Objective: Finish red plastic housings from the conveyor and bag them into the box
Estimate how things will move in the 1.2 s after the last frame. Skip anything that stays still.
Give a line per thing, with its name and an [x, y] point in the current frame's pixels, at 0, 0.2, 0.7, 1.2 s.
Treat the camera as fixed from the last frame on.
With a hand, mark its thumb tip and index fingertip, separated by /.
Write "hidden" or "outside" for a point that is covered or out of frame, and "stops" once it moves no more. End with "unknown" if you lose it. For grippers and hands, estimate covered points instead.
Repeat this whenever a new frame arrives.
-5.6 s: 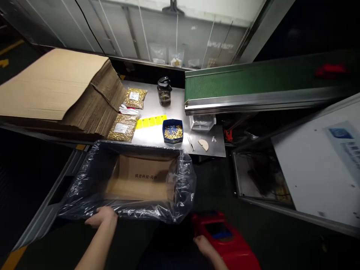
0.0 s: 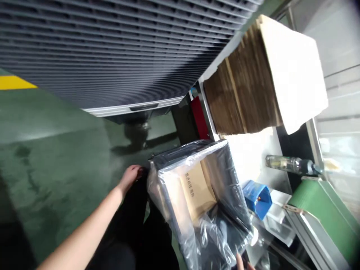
black crate with open plastic liner and cardboard sheet: [200, 202] [197, 200] [205, 196] [262, 228]
left hand: [144, 161]/[144, 164] [161, 154]/[158, 152] unknown
right hand: [237, 247]/[238, 250] [226, 247]/[220, 247] [230, 245]/[225, 237] outside

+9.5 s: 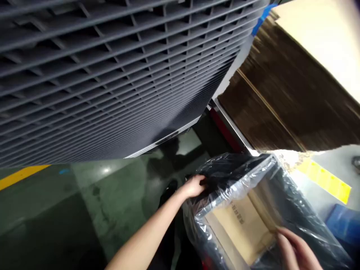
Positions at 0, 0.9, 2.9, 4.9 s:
black crate with open plastic liner and cardboard sheet: [253, 219] [254, 222] [271, 248] outside
left hand: [210, 185]/[208, 184] [198, 162]/[201, 166] unknown
right hand: [275, 232]/[271, 218] [243, 174]/[238, 177] outside unknown

